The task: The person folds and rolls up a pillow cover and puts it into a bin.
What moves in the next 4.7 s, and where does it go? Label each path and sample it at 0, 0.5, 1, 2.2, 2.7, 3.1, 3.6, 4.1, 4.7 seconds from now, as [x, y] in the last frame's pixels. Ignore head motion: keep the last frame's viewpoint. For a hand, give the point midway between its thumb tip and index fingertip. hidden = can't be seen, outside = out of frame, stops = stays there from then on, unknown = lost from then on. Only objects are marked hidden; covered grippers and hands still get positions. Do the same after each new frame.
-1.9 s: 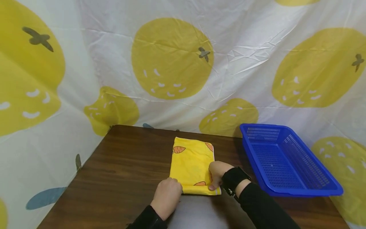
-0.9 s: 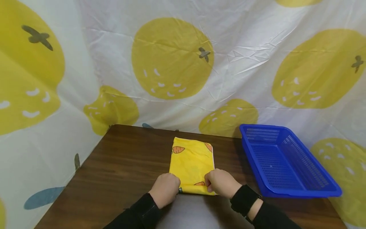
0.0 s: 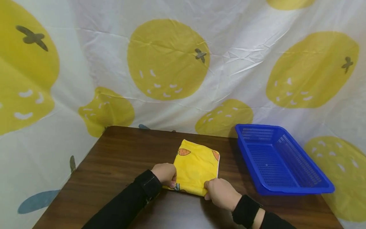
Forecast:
right hand: [203, 190] [203, 182] [202, 179] [202, 179] [203, 179] [202, 180] [202, 180] [202, 184] [204, 175]

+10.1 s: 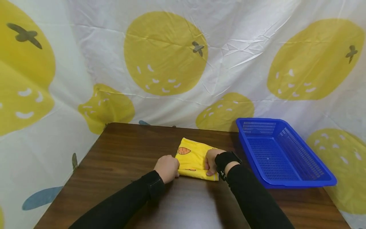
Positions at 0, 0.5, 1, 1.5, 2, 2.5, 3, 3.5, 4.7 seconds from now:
left hand: [175, 169] [174, 166] [174, 164] [175, 163] [175, 162] [175, 162] [175, 161] [175, 163] [175, 169]

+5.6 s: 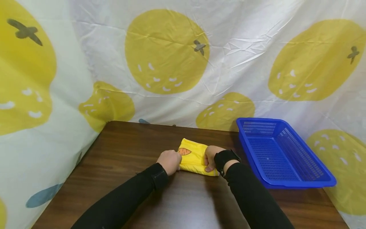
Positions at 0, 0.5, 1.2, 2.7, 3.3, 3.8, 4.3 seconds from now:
left hand: [176, 162] [177, 162] [179, 157] [177, 159] [176, 154] [176, 156] [175, 157]

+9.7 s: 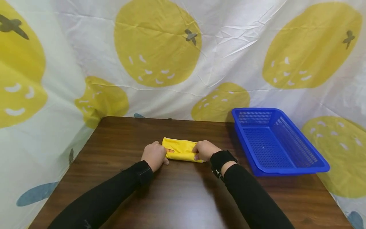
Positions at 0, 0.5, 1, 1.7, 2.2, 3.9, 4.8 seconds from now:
left hand: [165, 154] [164, 147] [164, 148] [164, 146] [164, 151] unknown
right hand: [190, 153] [191, 154] [190, 153] [191, 155] [190, 154] [193, 154] [197, 151]

